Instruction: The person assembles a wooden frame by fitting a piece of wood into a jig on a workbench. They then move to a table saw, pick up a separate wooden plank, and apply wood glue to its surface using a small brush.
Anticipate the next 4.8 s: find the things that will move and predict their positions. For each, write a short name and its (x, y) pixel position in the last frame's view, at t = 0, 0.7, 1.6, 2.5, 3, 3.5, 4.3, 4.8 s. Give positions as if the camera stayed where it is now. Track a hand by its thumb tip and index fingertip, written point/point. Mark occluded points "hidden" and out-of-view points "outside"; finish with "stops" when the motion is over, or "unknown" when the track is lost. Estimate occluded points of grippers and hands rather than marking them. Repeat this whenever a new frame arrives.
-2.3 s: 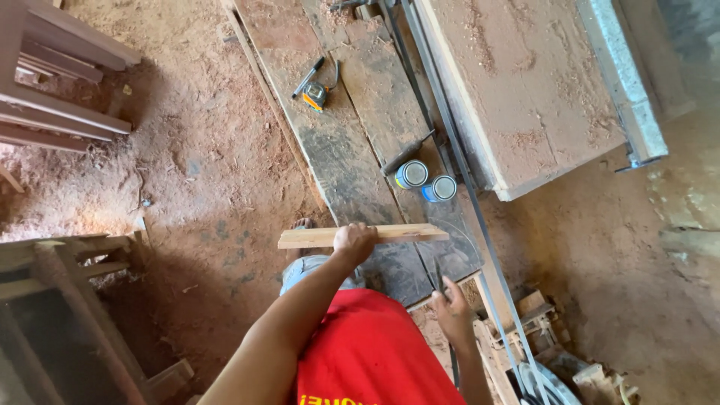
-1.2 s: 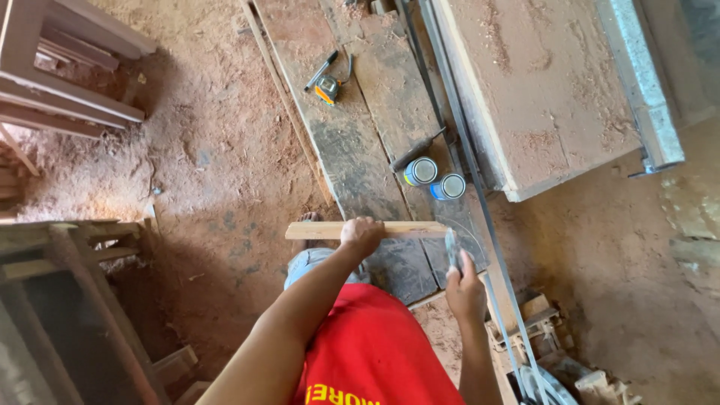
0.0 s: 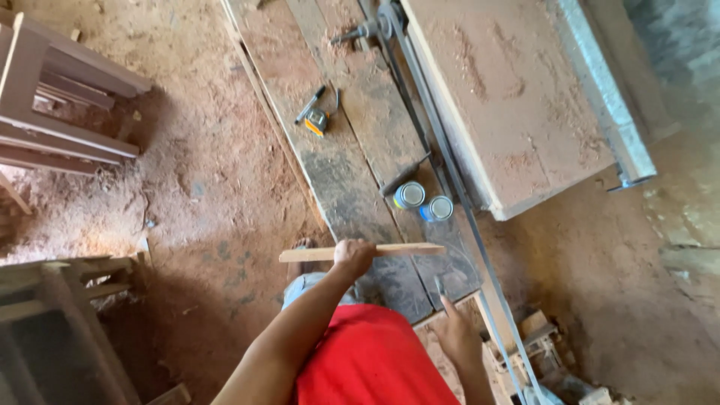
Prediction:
long flat metal blade: (452, 321) (464, 278) (429, 265) (497, 347) (462, 340) (459, 331) (474, 363) (491, 402)
small blue can: (436, 209) (436, 209) (415, 266) (386, 304) stops
round metal can lid: (441, 207) (441, 207) (424, 266) (389, 305) (394, 309) (387, 282) (375, 240) (376, 213)
left hand: (365, 253)/(363, 257) (360, 270)/(371, 256) (360, 289)/(365, 256) (381, 320)/(386, 284) (384, 326)/(396, 291) (395, 309)/(401, 303) (377, 232)/(378, 233) (374, 203)/(369, 211)
right hand: (444, 325)/(446, 301) (455, 278)/(462, 269) (413, 275)/(434, 251) (477, 334)/(459, 327) (432, 323)/(432, 324) (434, 318)/(431, 320) (454, 352)/(445, 352) (462, 392)/(465, 384)

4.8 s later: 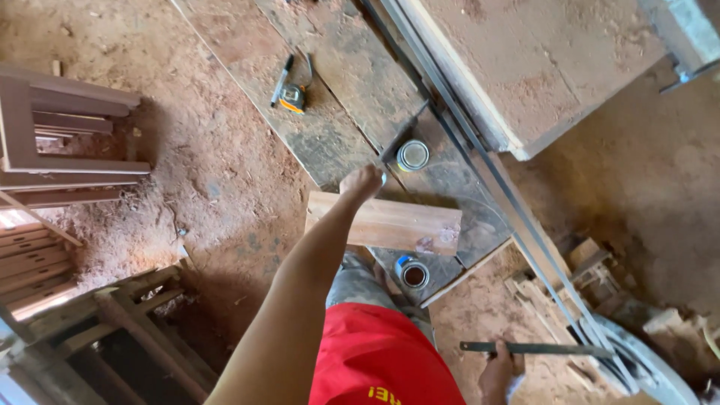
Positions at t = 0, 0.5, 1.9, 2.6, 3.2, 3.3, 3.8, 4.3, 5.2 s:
long flat metal blade: (534, 349) (523, 314) (516, 334) (467, 330) (466, 316) (476, 315) (476, 308) (485, 304) (528, 352)
small blue can: (412, 271) (412, 271) (385, 327) (429, 298) (426, 281) (426, 282) (425, 280) (420, 282) (400, 281)
left hand: (374, 168)/(372, 177) (398, 291)/(410, 251) (395, 329)/(396, 294) (431, 294)/(438, 272) (436, 290)/(427, 250) (438, 287)/(426, 254) (440, 287)/(419, 249) (437, 285)/(408, 253) (420, 289)/(386, 261)
right hand: (503, 343)/(505, 334) (513, 319)/(509, 312) (430, 319)/(429, 306) (445, 329)/(439, 300) (461, 328)/(448, 301) (473, 321)/(458, 298) (466, 306)/(457, 289) (475, 301)/(465, 287) (476, 336)/(466, 301)

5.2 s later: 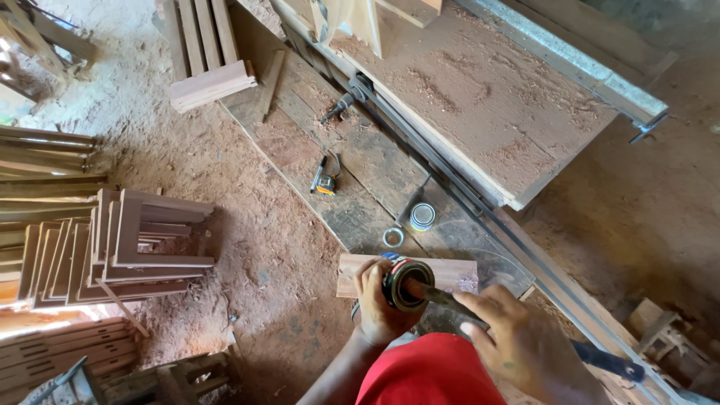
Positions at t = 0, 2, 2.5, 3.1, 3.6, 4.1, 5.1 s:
long flat metal blade: (523, 333) hidden hidden (552, 393) outside outside (504, 352)
small blue can: (405, 282) (456, 241) stops
round metal can lid: (393, 237) (393, 237) (397, 237) (420, 251) (456, 235) stops
left hand: (424, 292)/(388, 259) (461, 259)/(445, 232) (402, 251)/(394, 231) (432, 259)/(424, 244) (455, 249)/(457, 238) (481, 251)/(479, 232) (379, 293)/(399, 281)

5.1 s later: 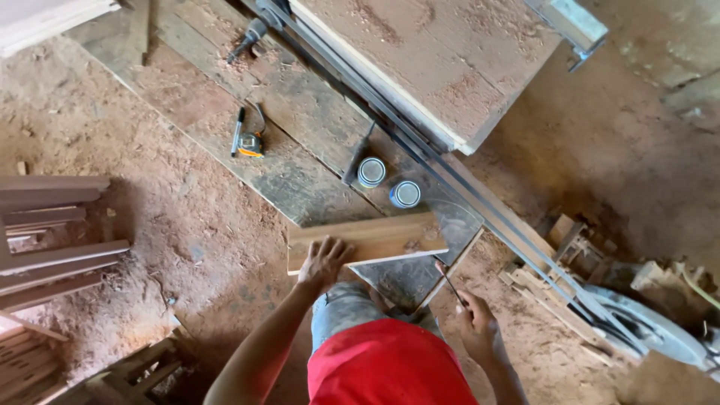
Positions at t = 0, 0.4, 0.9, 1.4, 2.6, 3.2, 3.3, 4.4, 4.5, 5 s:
short wooden plank: (366, 242) (373, 255) (375, 262) stops
long flat metal blade: (467, 307) (442, 267) (450, 280) (453, 294) (457, 284) (458, 283) (459, 280) (464, 286) (469, 289) (456, 286)
left hand: (334, 262)/(354, 247) (338, 277)/(356, 257) (348, 274)/(355, 269) (352, 274)/(359, 269) (353, 273)/(360, 268) (353, 272)/(359, 272) (354, 271)/(360, 270) (359, 278)/(361, 267) stops
right hand: (463, 312)/(460, 292) (436, 263)/(434, 246) (439, 276)/(433, 258) (444, 297)/(436, 276) (446, 284)/(437, 265) (447, 282)/(441, 262) (447, 278)/(441, 256) (459, 286)/(448, 268) (461, 287)/(448, 269) (445, 268)/(448, 251)

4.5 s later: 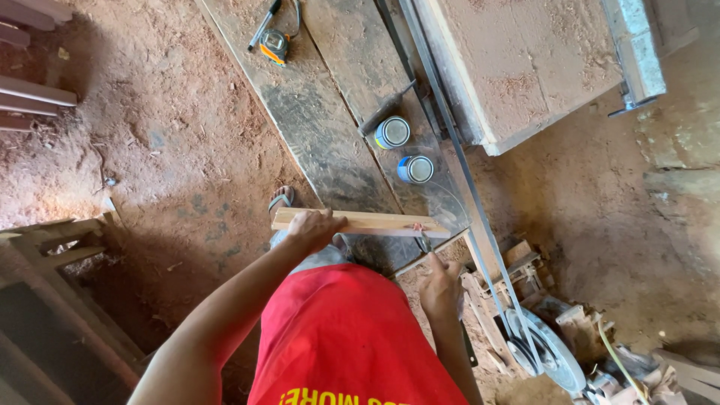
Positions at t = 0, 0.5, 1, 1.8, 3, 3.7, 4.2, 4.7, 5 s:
long flat metal blade: (441, 279) (430, 272) (434, 276) (437, 276) (444, 262) (440, 287) (448, 310) (441, 303) (432, 298)
left hand: (334, 230)/(341, 222) (335, 230)/(339, 221) (333, 227)/(338, 222) (329, 225)/(338, 220) (330, 226)/(339, 220) (333, 229)/(331, 220) (335, 231)/(354, 214) (373, 168)/(377, 146) (384, 144)/(403, 119)
right hand: (434, 275)/(428, 254) (428, 252)/(435, 238) (426, 272)/(427, 254) (429, 272)/(429, 258) (440, 255)/(441, 232) (436, 287)/(440, 266) (443, 310)/(452, 298) (446, 301)/(445, 289) (432, 303)/(432, 293)

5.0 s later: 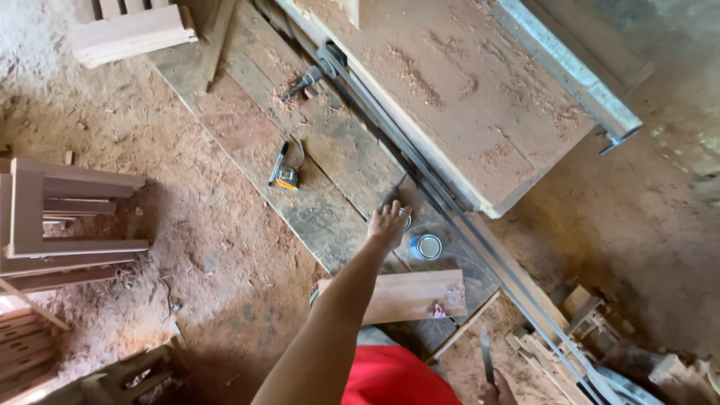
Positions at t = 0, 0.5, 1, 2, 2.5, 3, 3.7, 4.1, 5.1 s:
long flat metal blade: (489, 373) (493, 319) (468, 291) (468, 296) (459, 295) (452, 295) (539, 355) (595, 386) hidden
small yellow-labelled can: (399, 219) (382, 298) (386, 302) (394, 302) (392, 305) (388, 301) (391, 306) (391, 306) (341, 351)
round metal can lid: (404, 218) (387, 299) (390, 302) hidden hidden hidden (373, 259) (362, 252) (320, 318)
left hand: (396, 230)/(407, 205) (386, 315)/(387, 282) (393, 322)/(385, 284) (394, 318)/(390, 292) (408, 314)/(406, 300) (399, 315)/(404, 301) (371, 248)/(375, 254) (363, 243)/(362, 241) (368, 384)/(325, 313)
right hand: (490, 380)/(488, 367) (482, 327)/(474, 319) (456, 289)/(461, 288) (444, 288)/(447, 291) unknown

